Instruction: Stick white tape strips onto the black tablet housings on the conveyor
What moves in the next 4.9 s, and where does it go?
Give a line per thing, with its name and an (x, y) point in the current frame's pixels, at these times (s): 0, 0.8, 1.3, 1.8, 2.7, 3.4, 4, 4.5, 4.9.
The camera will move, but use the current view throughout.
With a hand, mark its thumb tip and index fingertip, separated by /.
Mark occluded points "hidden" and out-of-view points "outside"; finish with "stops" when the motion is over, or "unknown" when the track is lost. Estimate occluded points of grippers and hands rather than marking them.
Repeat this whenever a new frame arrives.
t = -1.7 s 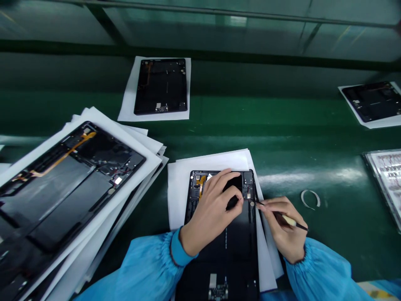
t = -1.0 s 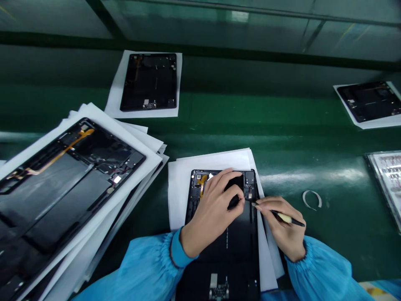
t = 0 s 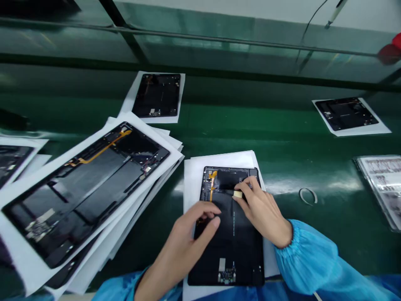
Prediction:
black tweezers with cream tape band: (236, 193) (251, 277) (251, 210) (333, 209) (251, 197) (241, 197) stops
white tape backing strip: hidden hidden (240, 223) (291, 183) stops
left hand: (216, 218)/(219, 216) (239, 252)/(247, 257) unknown
right hand: (238, 195)/(235, 189) (263, 269)/(238, 244) (260, 208)/(246, 203) (337, 206)/(328, 193) (241, 198)/(242, 202) (244, 196)/(238, 198) (244, 196)/(236, 197) stops

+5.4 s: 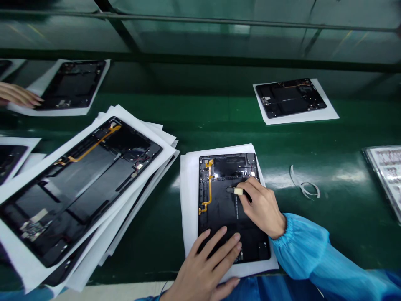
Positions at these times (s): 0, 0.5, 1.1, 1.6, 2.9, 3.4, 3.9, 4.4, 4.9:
black tweezers with cream tape band: (238, 191) (240, 189) (262, 197) (263, 194) hidden hidden (293, 205) (270, 179) (271, 182)
black tablet housing on white sheet: (232, 206) (232, 206) (232, 206) (228, 202) (142, 88) stops
black tablet housing on white sheet: (290, 98) (290, 98) (290, 98) (290, 98) (264, 100) (211, 200) (220, 213) stops
left hand: (240, 275)/(242, 246) (239, 281)/(238, 217) (186, 207)/(183, 205) (197, 208)/(184, 206) (243, 98)/(242, 100) (212, 234)/(207, 205) (227, 261)/(228, 273) (234, 176)/(236, 178) (232, 180)/(233, 182)
right hand: (243, 191)/(235, 189) (249, 192)/(238, 181) (259, 196)/(258, 188) (261, 194)/(259, 183) unknown

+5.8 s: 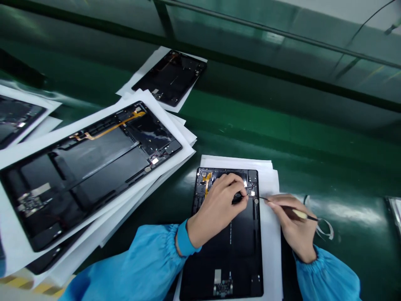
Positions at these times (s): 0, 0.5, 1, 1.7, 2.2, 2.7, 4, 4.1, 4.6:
black tweezers with cream tape band: (294, 212) (248, 209) outside outside (282, 243) (362, 250) (241, 210) stops
white tape backing strip: hidden hidden (214, 280) (243, 261) (258, 234) (331, 213) (340, 215) stops
left hand: (244, 196)/(246, 198) (230, 205)/(232, 208) outside outside unknown
right hand: (274, 203)/(275, 205) (238, 211)/(232, 198) outside/(205, 281) outside/(249, 293) (284, 228)/(276, 222) (341, 243)/(336, 222) (243, 210)/(235, 210) stops

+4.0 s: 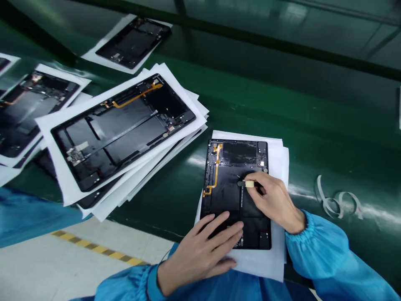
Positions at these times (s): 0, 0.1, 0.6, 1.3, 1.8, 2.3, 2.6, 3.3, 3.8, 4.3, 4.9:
black tweezers with cream tape band: (249, 183) (249, 184) (247, 185) (247, 184) (246, 185) (261, 178) (264, 176) (285, 204) (297, 201) (292, 196) (307, 196)
black tablet housing on white sheet: (237, 193) (237, 193) (237, 193) (237, 193) (237, 193) (237, 193) (237, 193) (237, 193) (246, 165) (247, 67) (198, 54)
left hand: (238, 261)/(241, 234) (238, 258)/(241, 235) (238, 259)/(241, 235) (237, 254)/(241, 234) (237, 272)/(241, 227) (244, 220)/(245, 179) (238, 193)/(240, 172) (209, 179)/(203, 178) (222, 165)/(208, 151) (237, 57)/(233, 44) (258, 175)/(263, 172)
right hand: (251, 183)/(244, 182) (251, 183)/(243, 182) (251, 183)/(243, 184) (253, 184)/(243, 183) (251, 185)/(243, 181) (257, 175)/(259, 167) (258, 173)/(261, 166) (281, 199)/(279, 189) (291, 195)/(292, 186) (291, 193)/(287, 187) (291, 190)/(287, 194)

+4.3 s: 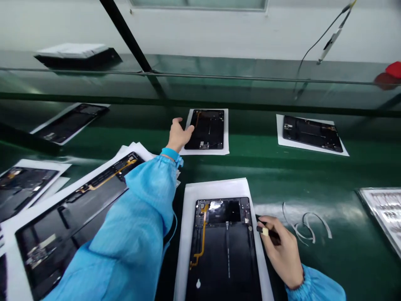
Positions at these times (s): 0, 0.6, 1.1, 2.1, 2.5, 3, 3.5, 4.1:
black tweezers with cream tape band: (265, 232) (274, 228) (279, 235) (279, 233) (281, 232) (275, 229) (274, 233) (294, 229)
black tablet housing on white sheet: (207, 129) (167, 130) stops
left hand: (197, 126)/(193, 118) (232, 217)/(237, 212) (245, 218)/(249, 212) (239, 222)/(240, 227) (238, 222)/(240, 226) (238, 222)/(239, 226) (238, 221)/(239, 226) (237, 221)/(241, 216)
right hand: (264, 228)/(260, 223) (261, 226)/(259, 231) (261, 227)/(264, 230) (260, 227)/(263, 231) (261, 225)/(265, 229) (256, 226)/(260, 230) (256, 229)/(259, 232) (296, 223)/(283, 230)

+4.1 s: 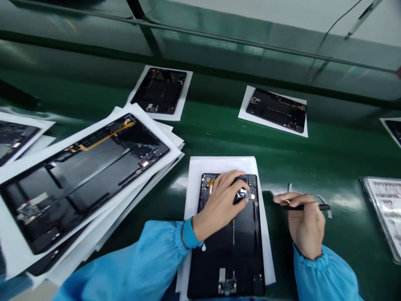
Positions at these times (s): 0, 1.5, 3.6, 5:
black tweezers with cream tape band: (304, 207) outside (326, 216) (241, 218)
white tape backing strip: hidden (232, 269) (322, 202) (335, 212)
left hand: (243, 197)/(247, 192) (230, 282)/(233, 277) outside outside/(236, 276)
right hand: (307, 202)/(291, 208) (250, 297)/(229, 285) (324, 213)/(321, 201) (239, 213)/(231, 214)

